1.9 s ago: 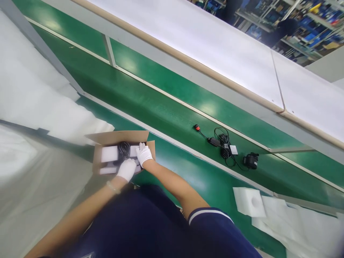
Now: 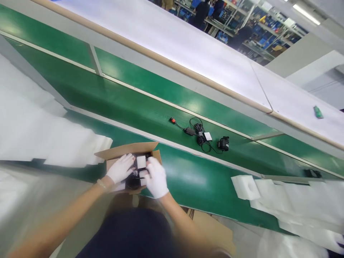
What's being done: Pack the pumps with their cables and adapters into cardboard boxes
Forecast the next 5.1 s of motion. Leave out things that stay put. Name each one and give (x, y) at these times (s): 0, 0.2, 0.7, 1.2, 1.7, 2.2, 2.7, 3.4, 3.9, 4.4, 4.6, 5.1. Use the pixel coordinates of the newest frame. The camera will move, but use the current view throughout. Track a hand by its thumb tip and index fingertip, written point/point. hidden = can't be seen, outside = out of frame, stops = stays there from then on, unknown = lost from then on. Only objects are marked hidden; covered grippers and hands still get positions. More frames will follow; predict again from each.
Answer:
brown cardboard box: (132, 166) (129, 167) (131, 165) (133, 175) (132, 173) (133, 171) (132, 170) (131, 171) (129, 162) (126, 160) (125, 157) (121, 154)
coiled black cable with adapter: (133, 176) (134, 176) (131, 163) hidden hidden hidden hidden hidden hidden hidden hidden hidden
left hand: (134, 167)/(135, 158) (135, 167)/(138, 159) (139, 175)/(149, 167) unknown
right hand: (147, 171)/(147, 162) (154, 173)/(158, 162) (160, 143)/(156, 135) (147, 187)/(150, 185) (151, 181)/(153, 166) (150, 181)/(150, 170) (150, 182)/(146, 173) (150, 184)/(145, 175) (150, 180)/(144, 168) (146, 179)/(140, 167) (145, 172)/(140, 166) (147, 165)/(141, 164)

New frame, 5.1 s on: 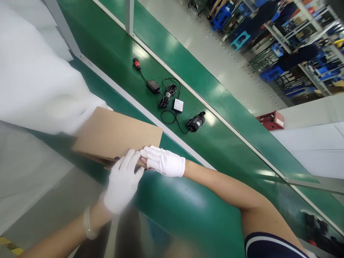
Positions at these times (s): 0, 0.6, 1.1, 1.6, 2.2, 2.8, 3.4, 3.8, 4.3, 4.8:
brown cardboard box: (118, 138) (119, 140) (119, 140) (126, 139) (124, 134) (125, 134) (124, 134) (126, 141) (165, 191) (178, 188)
left hand: (140, 168)/(143, 167) (142, 173)/(151, 165) (142, 176)/(149, 167) (106, 154)/(107, 148) (113, 157)/(110, 148) (114, 159)/(111, 147) (118, 160)/(110, 147) (119, 163)/(110, 151) (159, 215)/(156, 192) (178, 165)/(172, 156)
right hand: (150, 168)/(143, 163) (150, 169)/(143, 162) (147, 173)/(141, 160) (146, 165)/(142, 162) (128, 162)/(127, 151) (125, 158)/(125, 162) (129, 171)/(138, 147) (142, 126)/(150, 132) (181, 179)/(184, 184) (198, 161)/(192, 158)

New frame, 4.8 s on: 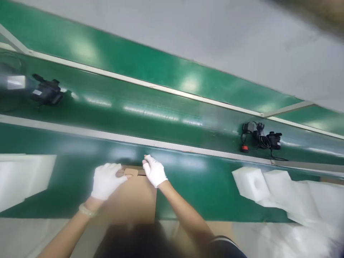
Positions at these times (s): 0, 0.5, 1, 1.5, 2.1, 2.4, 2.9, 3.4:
left hand: (127, 174)/(119, 169) (127, 176)/(119, 173) (128, 182)/(120, 175) (128, 182)/(120, 176) (124, 181)/(119, 175) (123, 180)/(118, 174) (123, 180)/(118, 179) (124, 178)/(119, 178)
right hand: (146, 160)/(145, 157) (148, 160)/(147, 158) (145, 175)/(140, 173) (135, 181)/(134, 173) (131, 180)/(129, 180) (130, 180)/(128, 179) (129, 179)/(129, 176) (130, 178)/(133, 176)

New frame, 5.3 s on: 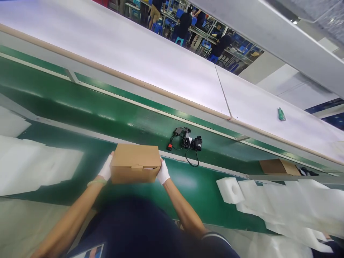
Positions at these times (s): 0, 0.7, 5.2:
brown cardboard box: (135, 163) (134, 154) hidden
black pump with cable and adapter: (196, 143) (196, 143) (202, 196)
left hand: (114, 152)/(121, 154) (141, 145)/(138, 138) (211, 210)/(204, 197)
right hand: (161, 157)/(155, 155) (139, 169)/(142, 157) unknown

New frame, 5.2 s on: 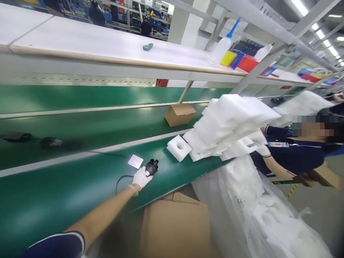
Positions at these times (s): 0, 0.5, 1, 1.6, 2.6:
brown cardboard box: (176, 228) (127, 197) (35, 213) (38, 198) (68, 195)

